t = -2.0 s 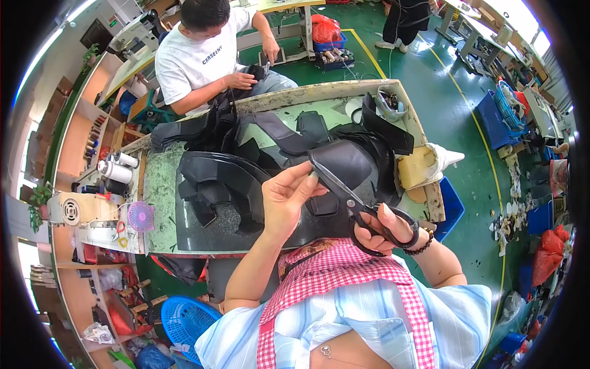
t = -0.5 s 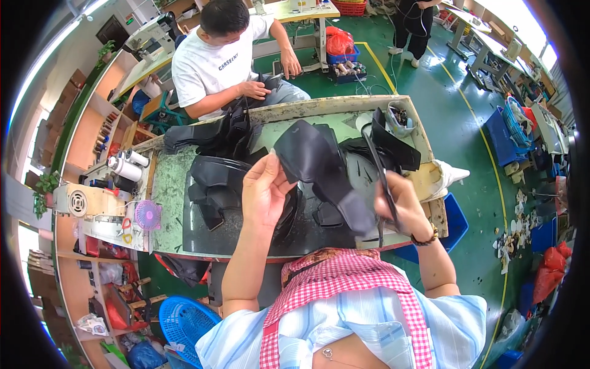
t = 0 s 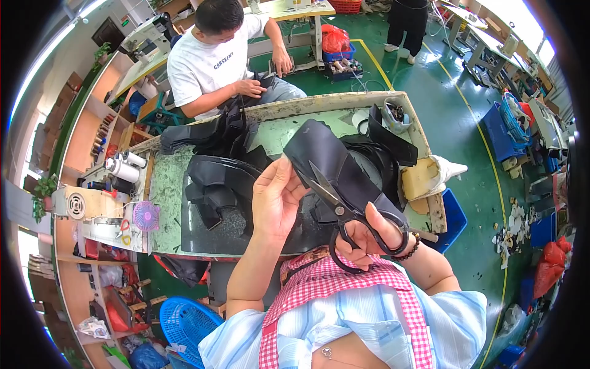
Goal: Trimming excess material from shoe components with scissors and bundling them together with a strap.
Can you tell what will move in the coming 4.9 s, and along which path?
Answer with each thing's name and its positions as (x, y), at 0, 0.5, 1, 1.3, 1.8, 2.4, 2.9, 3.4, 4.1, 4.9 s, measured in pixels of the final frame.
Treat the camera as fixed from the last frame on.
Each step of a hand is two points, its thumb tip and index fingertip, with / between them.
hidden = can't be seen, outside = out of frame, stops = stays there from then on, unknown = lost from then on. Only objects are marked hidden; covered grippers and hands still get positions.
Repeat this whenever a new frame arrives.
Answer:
large black scissors: (341, 211) (343, 205) (362, 186) (375, 202) (360, 187) (371, 193) (356, 216) (357, 215) (356, 211) (377, 170)
black leather shoe piece: (336, 171) (325, 163) (316, 172) (241, 174) (241, 187) stops
black leather shoe piece: (292, 144) (292, 144) (292, 144) (292, 144) (331, 178) (327, 172) (330, 166) (324, 168) (327, 176) (342, 182)
left hand: (279, 162)/(294, 157) (295, 170)/(309, 164) (255, 157)/(265, 155) (179, 159)/(183, 157) (319, 213)/(316, 213) (318, 188)/(321, 191) (317, 168)/(320, 169) (315, 173)/(319, 173) (322, 182)/(326, 182) (270, 145)/(277, 134)
right hand: (373, 199)/(353, 254) (363, 200)/(356, 243) (377, 188)/(375, 226) (358, 199)/(373, 208) (344, 202)/(352, 197) (361, 201)/(374, 202) (376, 212)/(357, 250) (374, 213)/(367, 246) (375, 203)/(373, 241) (360, 200)/(373, 188)

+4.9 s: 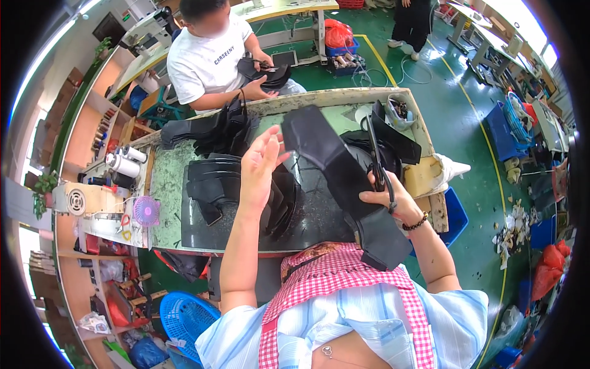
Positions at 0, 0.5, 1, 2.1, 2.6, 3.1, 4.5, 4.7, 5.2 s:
large black scissors: (379, 168) (382, 170) (345, 213) (385, 173) (359, 179) (334, 184) (326, 326) (338, 359) (336, 359)
black leather shoe piece: (343, 180) (333, 160) (342, 171) (285, 180) (232, 194) (223, 199) stops
black leather shoe piece: (324, 147) (324, 147) (324, 147) (324, 147) (336, 170) (270, 172) outside outside outside
left hand: (270, 141)/(277, 130) (273, 153)/(281, 149) (283, 162)/(297, 156) (201, 165)/(208, 158) (225, 192)/(211, 188) (312, 252)/(298, 240) outside outside outside
right hand: (361, 198)/(375, 186) (375, 192)/(379, 191) (381, 202)/(353, 252) (388, 180)/(384, 205) (356, 200)/(366, 193) (320, 207)/(325, 200) (336, 326)/(336, 319) (348, 355)/(364, 346) (332, 354)/(370, 344)

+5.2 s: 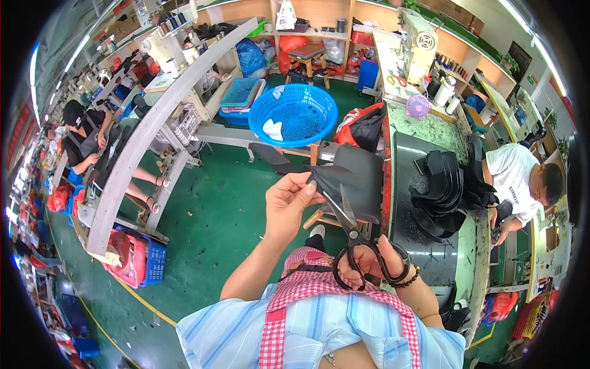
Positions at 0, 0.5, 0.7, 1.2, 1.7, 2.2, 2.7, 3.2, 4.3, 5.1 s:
large black scissors: (354, 235) (361, 232) (363, 232) (376, 235) (436, 270) (471, 269) (442, 253) (457, 259) (427, 247) (467, 282)
black leather shoe piece: (309, 173) (317, 173) (324, 170) (347, 181) (436, 210) (456, 256) (426, 249) (433, 242) (446, 201) (435, 202)
left hand: (311, 186)/(314, 177) (321, 193)/(322, 184) (327, 198)/(329, 186) (345, 206)/(349, 192) (420, 233)/(429, 223) (422, 252)/(426, 247) (421, 191)/(422, 191) (421, 175)/(428, 179) (428, 189)/(433, 192) (439, 134)/(441, 136)
right hand: (388, 231)/(342, 274) (391, 232)/(362, 268) (394, 231)/(366, 266) (408, 233)/(379, 270) (453, 281)/(425, 296) (452, 266)/(459, 272) (421, 263)/(435, 260) (444, 262)/(451, 263) (453, 262)/(409, 279) (470, 294)/(445, 294)

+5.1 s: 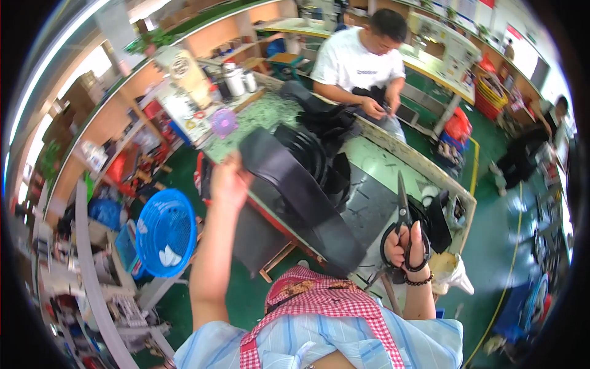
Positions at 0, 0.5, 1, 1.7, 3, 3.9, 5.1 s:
large black scissors: (404, 214) (427, 249) (426, 227) hidden (424, 190) (404, 226) (441, 241)
black leather shoe piece: (300, 198) (303, 159) (273, 158) stops
stack of black leather pieces: (419, 217) (419, 217) (423, 225) (418, 194) (410, 198) (418, 215) (448, 272)
black leather shoe piece: hidden hidden hidden hidden hidden (383, 235) (401, 236)
left hand: (236, 150)/(240, 148) (305, 171)/(296, 169) (290, 171)/(285, 169) (327, 244)/(319, 232) (324, 259)/(321, 249) (362, 241)/(357, 237) (380, 254)/(387, 255)
right hand: (419, 219)/(397, 245) (408, 254)/(422, 264) (416, 242)/(435, 236) (427, 208)/(437, 205) (432, 195)/(434, 188) (393, 237)/(404, 237) (407, 263)/(426, 253)

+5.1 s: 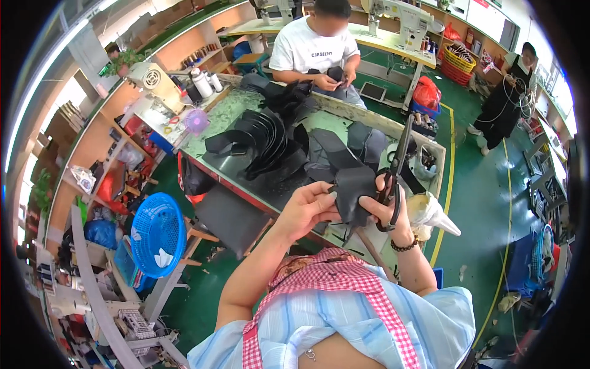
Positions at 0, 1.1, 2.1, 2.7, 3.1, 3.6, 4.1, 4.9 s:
large black scissors: (393, 175) (334, 210) (338, 212) (343, 211) (377, 155) (377, 163) (377, 174) (325, 210)
black leather shoe piece: (348, 175) (307, 158) (305, 171) (320, 178) (318, 167) (304, 182) (270, 175) (298, 160)
left hand: (330, 195)/(339, 196) (281, 168)/(286, 159) (291, 183)/(298, 174) (302, 193)/(307, 182) (325, 213)/(328, 206) (233, 165)/(237, 159) (243, 171)/(250, 166) (274, 169)/(286, 169)
right hand: (361, 201)/(380, 190) (372, 206)/(331, 249) (371, 202)/(353, 247) (375, 198)/(367, 244) (370, 170)/(370, 183) (358, 204)/(370, 191) (373, 193)/(369, 195) (364, 200)/(336, 247)

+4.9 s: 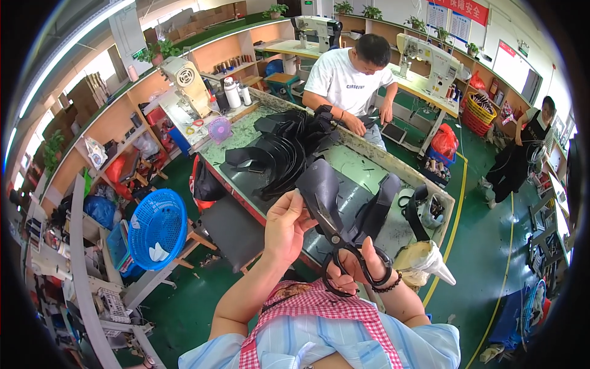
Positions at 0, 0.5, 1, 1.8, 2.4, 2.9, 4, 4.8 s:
large black scissors: (336, 240) (334, 237) (337, 238) (393, 221) (378, 250) (415, 225) (347, 235) (347, 239)
black leather shoe piece: (321, 189) (325, 196) (324, 197) (330, 193) (255, 158) stops
black leather shoe piece: (381, 203) (381, 203) (381, 203) (381, 203) (378, 217) (390, 201) (307, 182) (315, 190)
left hand: (295, 194)/(307, 195) (300, 201)/(308, 201) (303, 202)/(313, 204) (291, 158)/(293, 157) (354, 248)/(350, 252) (359, 234)/(366, 232) (310, 191)/(317, 181) (314, 207)/(322, 197)
right hand: (374, 236)/(338, 276) (368, 234)/(338, 272) (372, 235)/(342, 273) (381, 221)/(380, 237) (370, 251)/(375, 262) (385, 231)/(399, 234) (377, 235)/(338, 269) (380, 233)/(355, 273)

